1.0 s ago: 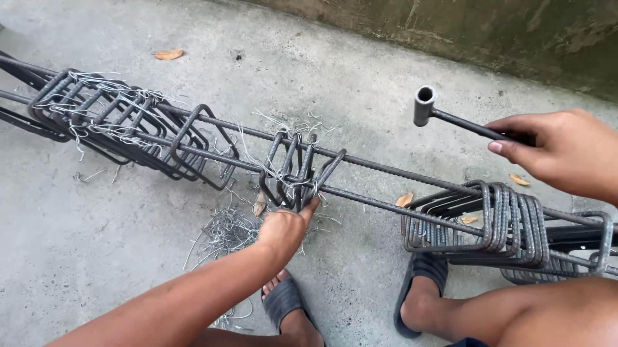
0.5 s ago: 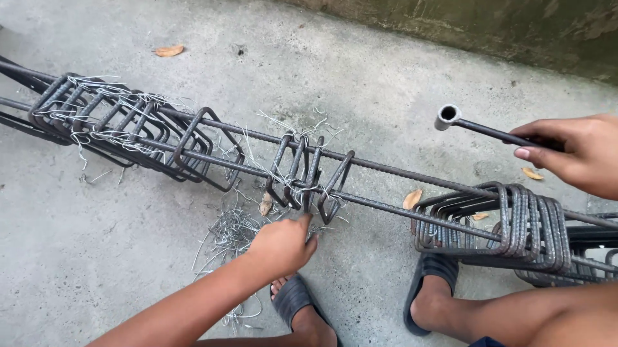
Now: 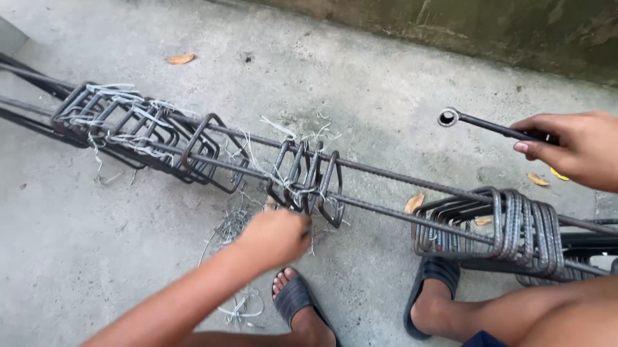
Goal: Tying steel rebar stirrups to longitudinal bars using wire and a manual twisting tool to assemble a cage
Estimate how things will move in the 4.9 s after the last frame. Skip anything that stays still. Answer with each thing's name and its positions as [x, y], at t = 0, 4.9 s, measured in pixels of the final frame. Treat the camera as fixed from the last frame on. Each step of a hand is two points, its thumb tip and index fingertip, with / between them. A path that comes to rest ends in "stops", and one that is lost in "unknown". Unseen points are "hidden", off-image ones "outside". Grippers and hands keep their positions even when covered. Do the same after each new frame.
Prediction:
T-handled steel wire twisting hook: [483, 124] outside
left hand: [303, 236]/[294, 235] [316, 249]/[315, 243]
right hand: [526, 148]/[518, 136] outside

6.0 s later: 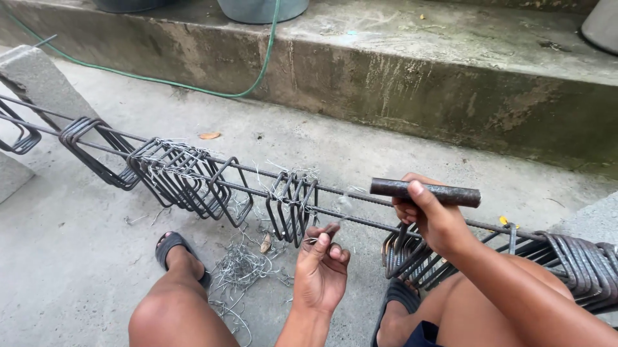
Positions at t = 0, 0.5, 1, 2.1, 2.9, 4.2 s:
T-handled steel wire twisting hook: [425, 195] [424, 211] [410, 207] [407, 227] [398, 229] [383, 163]
short bent piece of tie wire: [333, 227] [351, 229] [344, 228] hidden hidden [341, 152]
left hand: [324, 238]/[317, 233] [340, 239]/[335, 232] [333, 234]/[325, 218] [358, 210]/[350, 221] [361, 197]/[363, 197] [344, 162]/[344, 138]
right hand: [411, 186]/[399, 196] [400, 209]/[392, 211] [385, 209]/[386, 225] [378, 229]/[391, 240] [373, 228]/[383, 228] [384, 147]/[370, 174]

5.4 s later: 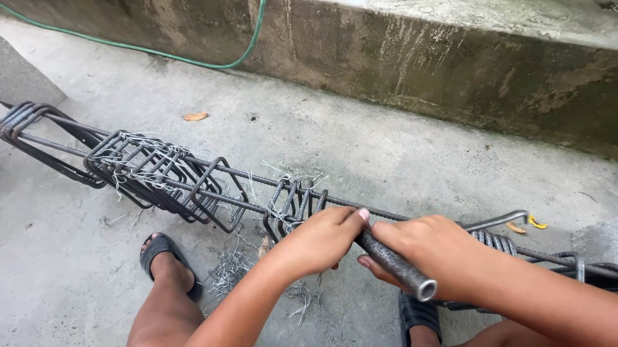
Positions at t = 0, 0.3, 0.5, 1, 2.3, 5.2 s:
T-handled steel wire twisting hook: [396, 263] [398, 258] [393, 259] [452, 177] [475, 227] hidden
short bent piece of tie wire: [349, 204] [350, 213] [352, 221] [372, 194] [417, 237] hidden
left hand: [360, 213]/[359, 241] [350, 219]/[355, 211] [348, 208]/[347, 210] [369, 194]/[375, 171] [399, 232]/[418, 223] [432, 329]/[420, 330]
right hand: [368, 264]/[386, 250] [375, 262]/[395, 254] [372, 262]/[393, 249] [418, 184]/[400, 192] [451, 260]/[426, 256] outside

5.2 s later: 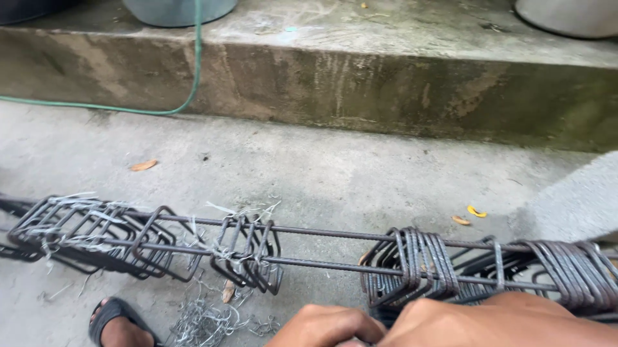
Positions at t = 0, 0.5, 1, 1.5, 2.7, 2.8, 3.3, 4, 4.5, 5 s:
T-handled steel wire twisting hook: hidden [444, 296] [395, 258] [349, 240] [396, 253] [398, 251] [396, 260] [336, 291] [328, 273] [348, 274]
short bent piece of tie wire: hidden [367, 292] [332, 233] [309, 223] [334, 254] [339, 257] [325, 284] [311, 313] [287, 293] [296, 278]
left hand: [366, 346]/outside [344, 288]/[347, 303] [319, 262]/[332, 225] [306, 259]/[310, 216] [325, 266]/[339, 279] [333, 265]/[343, 279] [340, 278]/[338, 308] [299, 318]/[284, 343] [285, 301]/[285, 310] [295, 290]/[303, 290]
right hand: outside [381, 316]/[372, 312] [346, 255]/[340, 238] [318, 240]/[323, 223] [346, 260]/[346, 276] [351, 261]/[355, 278] [344, 279]/[354, 297] [312, 309]/[340, 294] [294, 301]/[322, 299] [308, 294]/[333, 301]

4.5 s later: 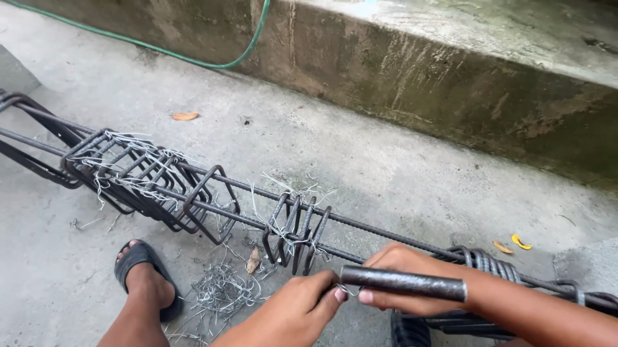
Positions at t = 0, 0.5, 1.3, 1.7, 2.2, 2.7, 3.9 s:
T-handled steel wire twisting hook: [404, 283] [442, 296] [431, 277] [397, 268] [433, 280] [421, 283] [472, 309]
short bent piece of tie wire: [345, 289] [357, 276] [375, 255] [380, 264] [386, 275] [392, 286] hidden
left hand: [337, 295]/[332, 303] [358, 290]/[359, 290] [365, 257]/[361, 251] [361, 253]/[341, 260] [381, 267]/[366, 267] [371, 297]/[384, 296] outside
right hand: [360, 302]/[390, 309] [394, 305]/[417, 320] [395, 279]/[428, 284] [372, 270]/[409, 271] [410, 291]/[432, 297] [410, 292]/[414, 282] outside

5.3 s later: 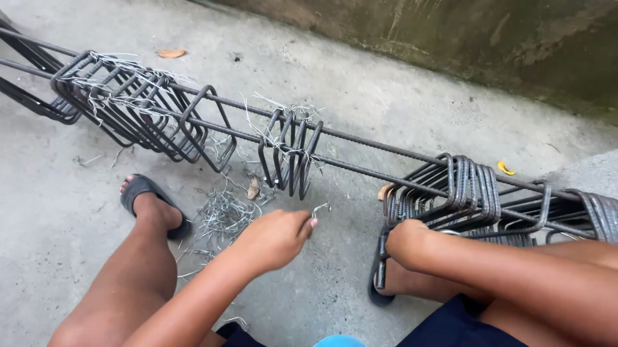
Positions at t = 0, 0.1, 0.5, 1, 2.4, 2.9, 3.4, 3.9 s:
T-handled steel wire twisting hook: [383, 258] [371, 257] [354, 214] [357, 221] [347, 220] [343, 222] [345, 226] [348, 225]
short bent piece of tie wire: [320, 208] [321, 204] [319, 213] [327, 229] stops
left hand: [312, 221]/[301, 234] [316, 210]/[305, 221] [319, 214]/[323, 228] [328, 233]/[331, 243] [329, 234]/[332, 245] stops
right hand: [397, 250]/[404, 245] [395, 254]/[399, 245] [362, 231]/[367, 238] [365, 240]/[367, 254] [360, 238]/[364, 253] stops

